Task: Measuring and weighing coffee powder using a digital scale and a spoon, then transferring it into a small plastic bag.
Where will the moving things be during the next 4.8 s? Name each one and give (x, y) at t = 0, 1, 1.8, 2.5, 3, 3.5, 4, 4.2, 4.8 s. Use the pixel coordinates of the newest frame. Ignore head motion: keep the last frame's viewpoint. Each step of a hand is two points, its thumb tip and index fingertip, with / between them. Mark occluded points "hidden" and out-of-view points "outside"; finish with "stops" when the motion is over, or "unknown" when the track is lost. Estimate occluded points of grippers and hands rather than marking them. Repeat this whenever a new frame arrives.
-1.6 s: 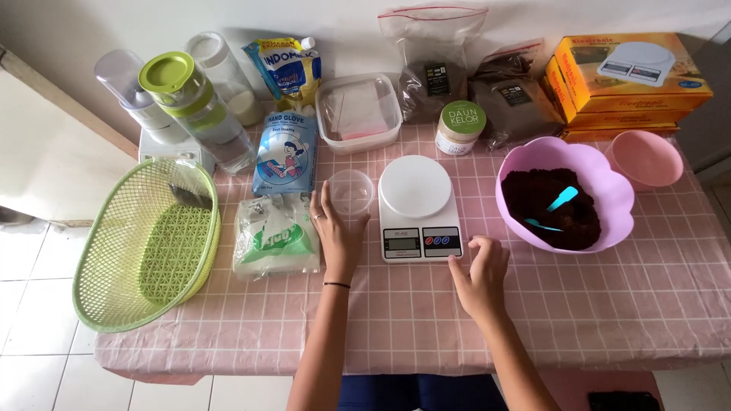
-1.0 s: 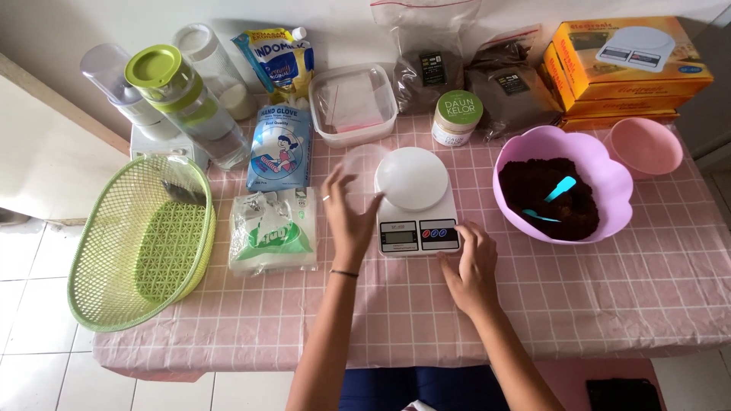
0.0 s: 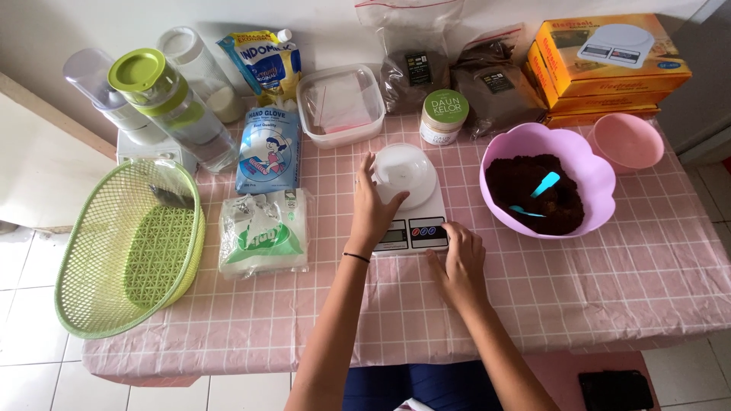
turquoise plastic spoon: (545, 185) (545, 185) (545, 185) (545, 185) (545, 185) (545, 185) (545, 185) (549, 183) (562, 167)
left hand: (407, 193)/(369, 154) (358, 232)/(340, 213) (373, 239)/(353, 220) (373, 238)/(354, 223) stops
right hand: (427, 253)/(442, 225) (423, 257)/(418, 233) (422, 254)/(429, 220) (421, 254)/(441, 222) (421, 254)/(442, 223) (421, 255)/(442, 225) (519, 197)/(515, 219) (542, 188)/(542, 173) (578, 157)/(574, 156)

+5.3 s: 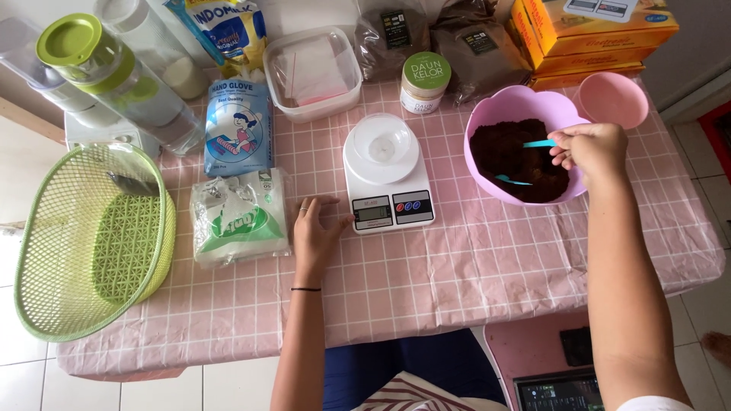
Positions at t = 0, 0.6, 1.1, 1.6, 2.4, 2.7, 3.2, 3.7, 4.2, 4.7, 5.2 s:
turquoise plastic spoon: (541, 144) (544, 132) (542, 129) (544, 122) (426, 119) (406, 125) (400, 120) (563, 107) (542, 144) (542, 145) (548, 134)
left hand: (352, 217)/(336, 203) (352, 218)/(337, 203) (363, 224)/(341, 189) (368, 234)/(346, 192) stops
right hand: (555, 138)/(551, 136) (563, 125)/(563, 122) (564, 122)/(562, 119) (565, 114)/(564, 111) (442, 107)/(443, 104) (419, 116)/(418, 111) (424, 111)/(415, 114) (594, 98)/(590, 96) (558, 138)/(552, 135) (554, 139)/(554, 136) (570, 128)/(569, 125)

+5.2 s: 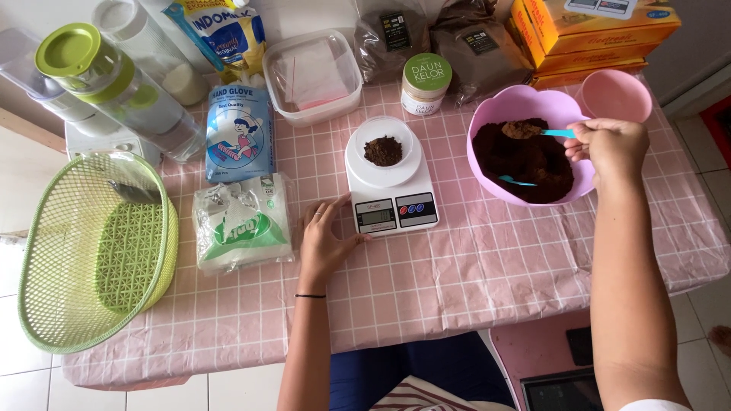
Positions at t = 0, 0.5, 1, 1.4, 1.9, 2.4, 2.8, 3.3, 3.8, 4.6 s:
turquoise plastic spoon: (551, 132) (552, 127) (555, 125) (540, 113) (420, 126) (395, 131) (405, 119) (535, 106) (527, 135) (540, 126)
right hand: (573, 126)/(571, 123) (576, 121)/(574, 118) (578, 117)/(576, 114) (562, 106)/(559, 102) (436, 115)/(435, 112) (421, 129)/(409, 130) (432, 116)/(425, 114) (564, 99)/(564, 97) (550, 125)/(546, 124) (571, 118)/(571, 117)

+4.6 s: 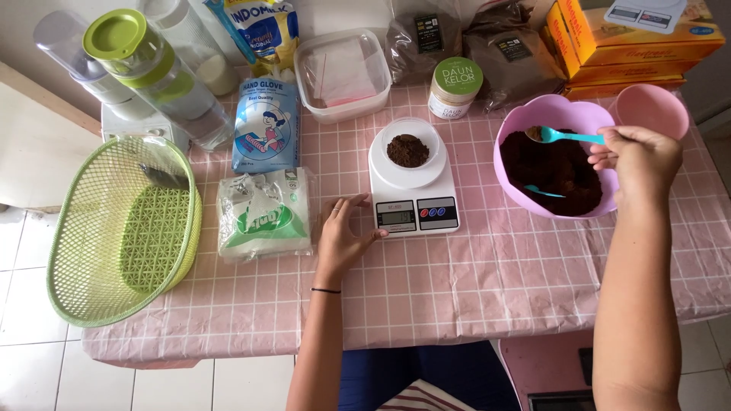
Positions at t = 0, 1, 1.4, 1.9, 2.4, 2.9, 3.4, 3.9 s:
turquoise plastic spoon: (570, 137) (430, 132) (478, 114) (502, 111) (565, 127) (547, 145) (556, 135) (510, 123)
right hand: (604, 131)/(604, 129) (461, 128)/(449, 125) (502, 114)/(503, 107) (531, 110)/(529, 104) (592, 122)/(589, 120) (569, 140)/(565, 138) (589, 133)/(587, 132) (539, 120)/(538, 113)

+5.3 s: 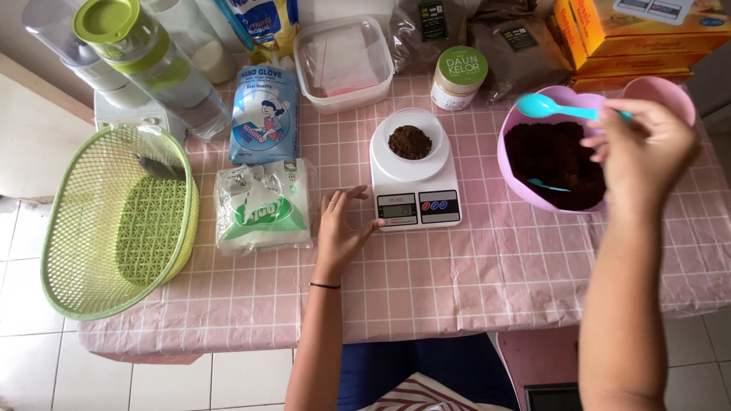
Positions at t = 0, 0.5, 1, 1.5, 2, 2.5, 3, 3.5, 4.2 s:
turquoise plastic spoon: (568, 111) (573, 131) (560, 137) (574, 127) (551, 115) (450, 131) (431, 138) (435, 130) (471, 112)
right hand: (602, 109)/(605, 103) (596, 127)/(594, 123) (582, 136)/(581, 130) (599, 131)/(600, 128) (575, 119)/(578, 114) (469, 130)/(469, 123) (446, 134)/(442, 135) (451, 125)/(448, 127) (495, 114)/(495, 108)

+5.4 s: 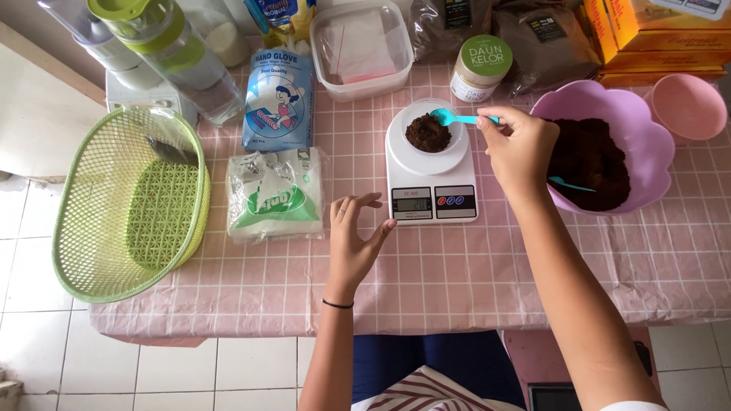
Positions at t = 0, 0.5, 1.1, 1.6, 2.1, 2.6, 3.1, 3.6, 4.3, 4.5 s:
turquoise plastic spoon: (464, 119) (473, 115) (599, 113) (614, 135) (587, 166) (609, 183) (618, 179) stops
small clear plastic zip bag: hidden hidden hidden hidden hidden hidden hidden (342, 54) (368, 76) (397, 120)
left hand: (397, 220)/(378, 195) (390, 218)/(374, 194) (389, 218)/(376, 198) (388, 218)/(375, 198) (369, 223)/(367, 205) (357, 223)/(357, 208) (320, 96)/(323, 101) (341, 68)/(320, 57) (375, 102)/(372, 113) (413, 151)/(405, 155)
right hand: (484, 117)/(480, 112) (500, 114)/(502, 107) (627, 119)/(632, 116) (654, 146)/(639, 139) (604, 172)/(602, 162) (640, 187)/(617, 179) (697, 171)/(680, 165) (684, 185)/(658, 183) (463, 149)/(453, 152) (411, 140)/(417, 132)

